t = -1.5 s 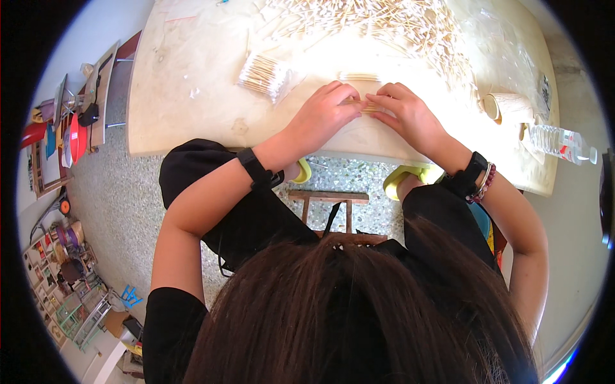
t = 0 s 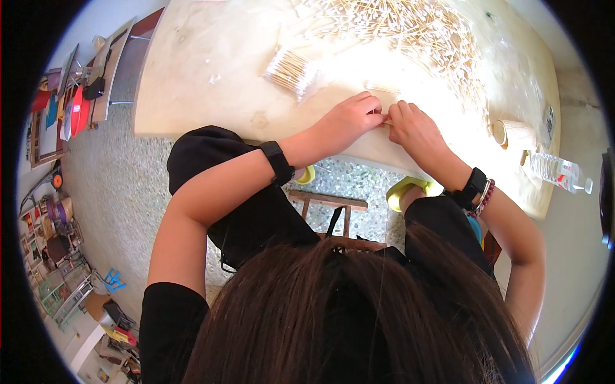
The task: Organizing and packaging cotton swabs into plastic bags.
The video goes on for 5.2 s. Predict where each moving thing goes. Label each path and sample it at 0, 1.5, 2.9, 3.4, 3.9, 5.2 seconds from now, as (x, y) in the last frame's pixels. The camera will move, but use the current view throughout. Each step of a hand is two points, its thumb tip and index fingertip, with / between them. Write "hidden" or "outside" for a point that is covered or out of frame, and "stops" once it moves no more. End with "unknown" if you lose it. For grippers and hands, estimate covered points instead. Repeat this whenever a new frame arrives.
clear plastic bag of cotton swabs: (290, 72) (290, 72) (290, 72) (290, 72) (290, 72) (369, 114)
small bundle of cotton swabs: (385, 120) (399, 117) (407, 124) (404, 138) (403, 128) (395, 125)
left hand: (378, 126)/(378, 121) (389, 117)/(384, 116) (386, 123)/(409, 110) (391, 141)/(382, 129) (391, 124)/(381, 120) (386, 121)/(383, 120)
right hand: (393, 128)/(394, 119) (402, 98)/(414, 132) (405, 111)/(431, 136) (398, 129)/(428, 150) (406, 113)/(414, 147) (396, 112)/(405, 137)

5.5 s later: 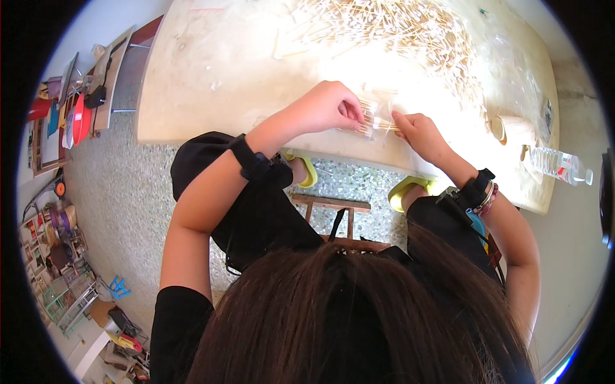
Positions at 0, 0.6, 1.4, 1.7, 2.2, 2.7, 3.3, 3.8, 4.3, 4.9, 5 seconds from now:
clear plastic bag of cotton swabs: (361, 115) (361, 117) (361, 115) (364, 118) (360, 117) (361, 120) (361, 122) (360, 120) (355, 112) (367, 108) (380, 111)
small bundle of cotton swabs: (389, 126) (389, 129) (384, 128) (380, 126) (379, 128) (371, 125) (373, 126) hidden hidden hidden hidden
left hand: (358, 127)/(358, 121) (359, 126)/(360, 121) (371, 131)/(373, 122) (372, 133)/(370, 124) (371, 136)/(363, 116) (373, 133)/(364, 114) (370, 135)/(364, 111) (371, 132)/(365, 107) (362, 121)/(362, 87) (371, 128)/(369, 101) (381, 130)/(377, 104)
right hand: (393, 112)/(405, 138) (393, 116)/(404, 141) (382, 112)/(388, 131) (378, 114)/(384, 125) (389, 119)/(393, 146) (382, 121)/(390, 142) (384, 120)/(389, 146) (372, 121)/(379, 145) (375, 121)/(380, 142) (395, 116)/(394, 123) (410, 109)/(411, 115)

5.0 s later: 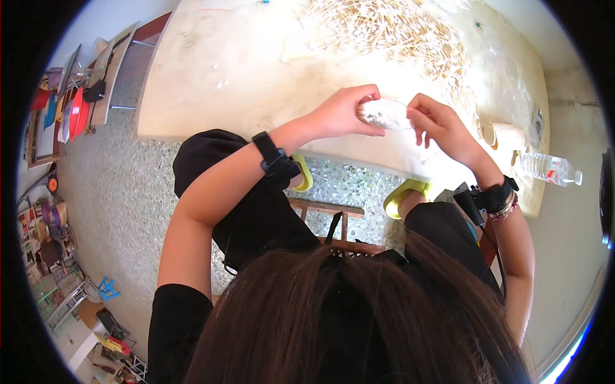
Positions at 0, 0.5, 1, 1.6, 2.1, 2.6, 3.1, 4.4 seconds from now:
clear plastic bag of cotton swabs: (382, 114) (375, 127) (378, 127) (384, 127) (393, 130) (390, 134) (388, 135) (260, 85)
left hand: (380, 134)/(377, 110) (395, 142)/(391, 113) (386, 139)/(391, 125) (379, 142)/(395, 118) (380, 139)/(387, 126) (375, 146)/(390, 128) (385, 131)/(395, 117) (286, 67)/(284, 57)
right hand: (409, 115)/(409, 121) (354, 89)/(356, 84) (359, 99)/(355, 98) (410, 109)/(399, 100) (397, 140)/(396, 120) (388, 143)/(391, 121) (393, 125)/(390, 117) (420, 33)/(421, 35)

